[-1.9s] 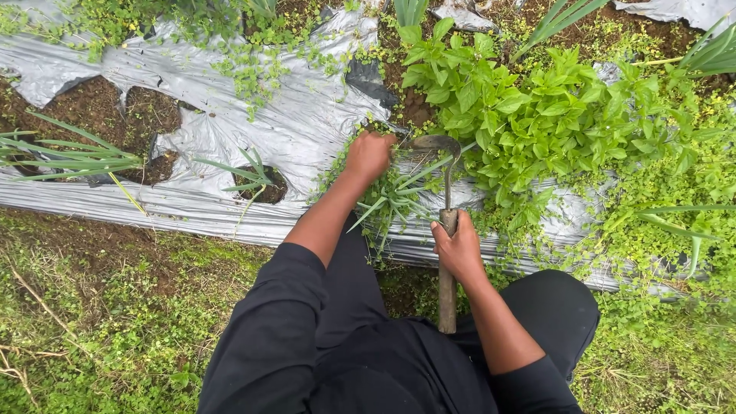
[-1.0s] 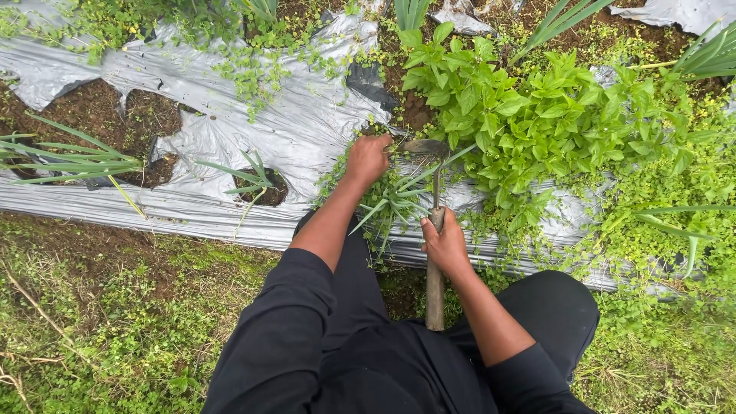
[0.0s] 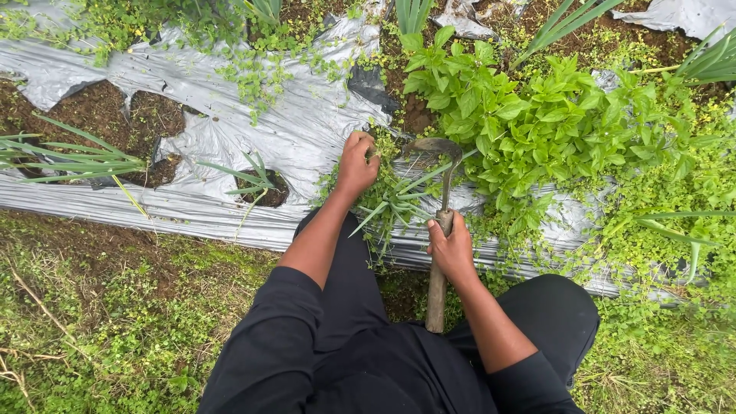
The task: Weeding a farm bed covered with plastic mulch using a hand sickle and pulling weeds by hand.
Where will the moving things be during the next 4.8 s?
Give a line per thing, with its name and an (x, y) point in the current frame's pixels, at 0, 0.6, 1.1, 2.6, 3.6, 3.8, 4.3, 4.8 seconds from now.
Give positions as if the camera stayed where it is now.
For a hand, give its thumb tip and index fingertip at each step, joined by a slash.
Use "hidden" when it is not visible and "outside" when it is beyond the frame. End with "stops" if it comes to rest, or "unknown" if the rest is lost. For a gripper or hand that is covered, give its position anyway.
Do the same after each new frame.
left hand: (375, 155)/(375, 154) (382, 157)/(392, 153) (387, 147)/(381, 148) (389, 152)/(385, 150) (387, 151)/(393, 148) (386, 151)/(389, 152) (379, 149)/(381, 149) (380, 155)/(382, 142)
right hand: (431, 223)/(436, 218) (430, 223)/(436, 220) (430, 221)/(434, 218) (422, 219)/(424, 223) (426, 216)/(426, 220) (425, 217)/(426, 220) (420, 219)/(421, 223) (423, 213)/(424, 217)

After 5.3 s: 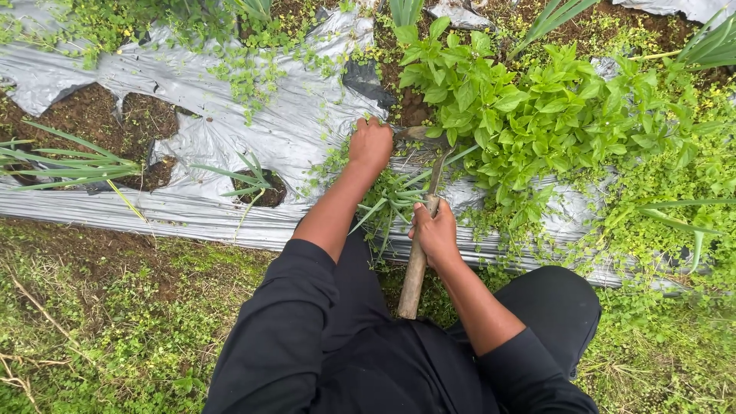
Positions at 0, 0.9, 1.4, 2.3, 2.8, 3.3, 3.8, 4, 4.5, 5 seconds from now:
hand sickle with wooden handle: (431, 201) (421, 198) (425, 198) (427, 195) (427, 196) (426, 196) (421, 193) (417, 197) stops
clump of small-leaved weeds: (376, 129) (377, 131) (371, 153) (376, 153) (370, 154) (377, 159) stops
left hand: (385, 139)/(383, 140) (372, 140)/(374, 141) (352, 154)/(361, 151) (370, 128)/(372, 131) (362, 142)/(365, 139) (371, 142)/(365, 137) (359, 147)/(362, 146) (356, 152)/(363, 151) (357, 158)/(362, 159) (360, 158)/(357, 148)

